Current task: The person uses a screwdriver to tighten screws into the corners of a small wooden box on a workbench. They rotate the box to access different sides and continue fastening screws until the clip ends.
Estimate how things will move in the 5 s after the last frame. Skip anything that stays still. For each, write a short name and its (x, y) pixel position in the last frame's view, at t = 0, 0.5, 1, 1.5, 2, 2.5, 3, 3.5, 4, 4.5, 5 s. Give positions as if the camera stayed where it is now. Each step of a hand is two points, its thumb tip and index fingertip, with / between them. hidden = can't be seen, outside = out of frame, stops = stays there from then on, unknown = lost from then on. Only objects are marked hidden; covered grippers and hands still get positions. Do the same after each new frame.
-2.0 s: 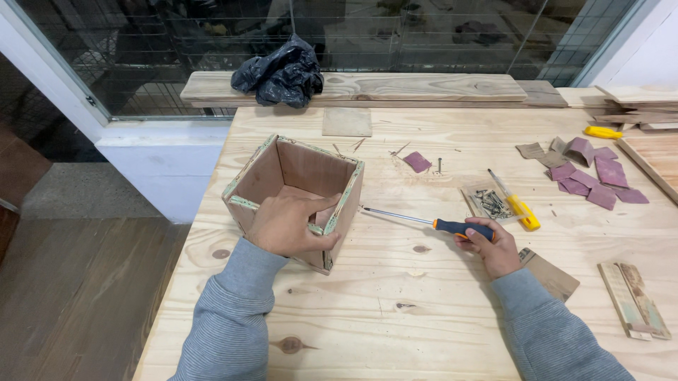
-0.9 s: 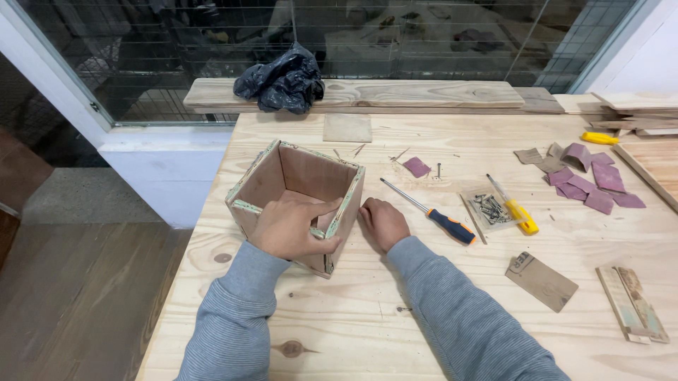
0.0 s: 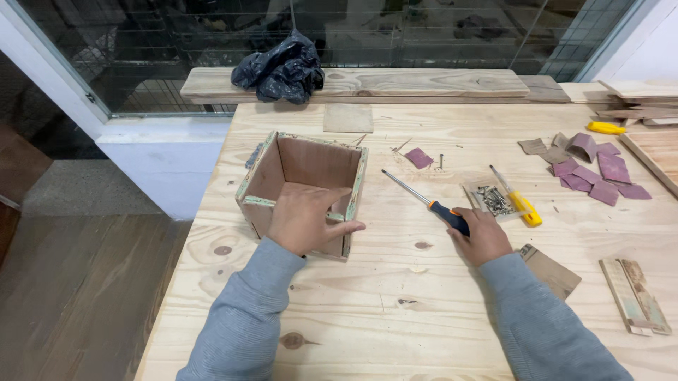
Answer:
blue and orange screwdriver: (433, 206) (443, 245) (438, 249) (437, 250) (438, 251) (438, 253) (437, 256) (438, 253) stops
left hand: (361, 225)/(348, 192) (361, 214)/(344, 209) (365, 217)/(341, 209) (367, 217)/(341, 209) (367, 217)/(341, 210) (368, 217)/(343, 209) (369, 217)/(341, 212) stops
right hand: (449, 231)/(455, 210) (482, 246)/(484, 235) (475, 251)/(476, 241) (474, 244)/(473, 241) (480, 248)/(476, 246) (482, 248)/(471, 247) (481, 249)/(463, 255) (499, 240)/(468, 252) (495, 245)/(469, 257) (488, 257)/(485, 240) (484, 258)/(482, 239)

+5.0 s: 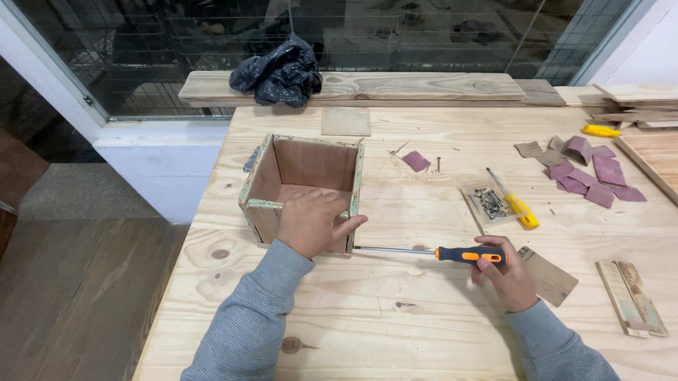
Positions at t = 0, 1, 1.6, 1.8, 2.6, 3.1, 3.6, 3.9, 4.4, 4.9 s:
right hand: (482, 259)/(479, 240) (487, 254)/(477, 244) (505, 243)/(471, 249) (485, 259)/(481, 244) (478, 261)/(484, 239) (488, 249)/(477, 253) (479, 266)/(488, 240) (482, 263)/(487, 241) (500, 246)/(481, 238) (486, 250)/(477, 250)

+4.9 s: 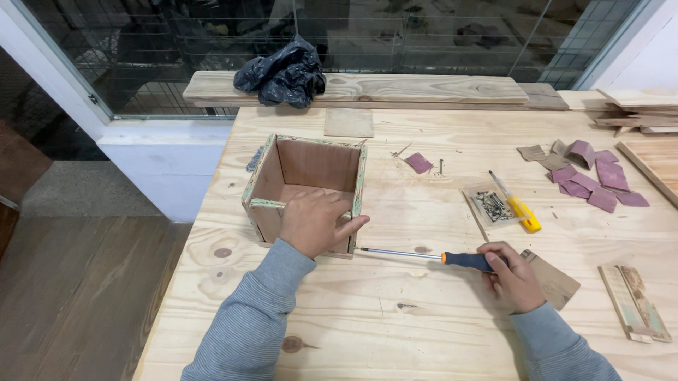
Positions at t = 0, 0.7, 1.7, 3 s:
blue and orange screwdriver: (446, 258) (447, 257) (446, 258) (427, 241)
right hand: (488, 253)/(480, 253) (487, 260)/(487, 249) (490, 251)/(477, 248) (360, 243)/(362, 254)

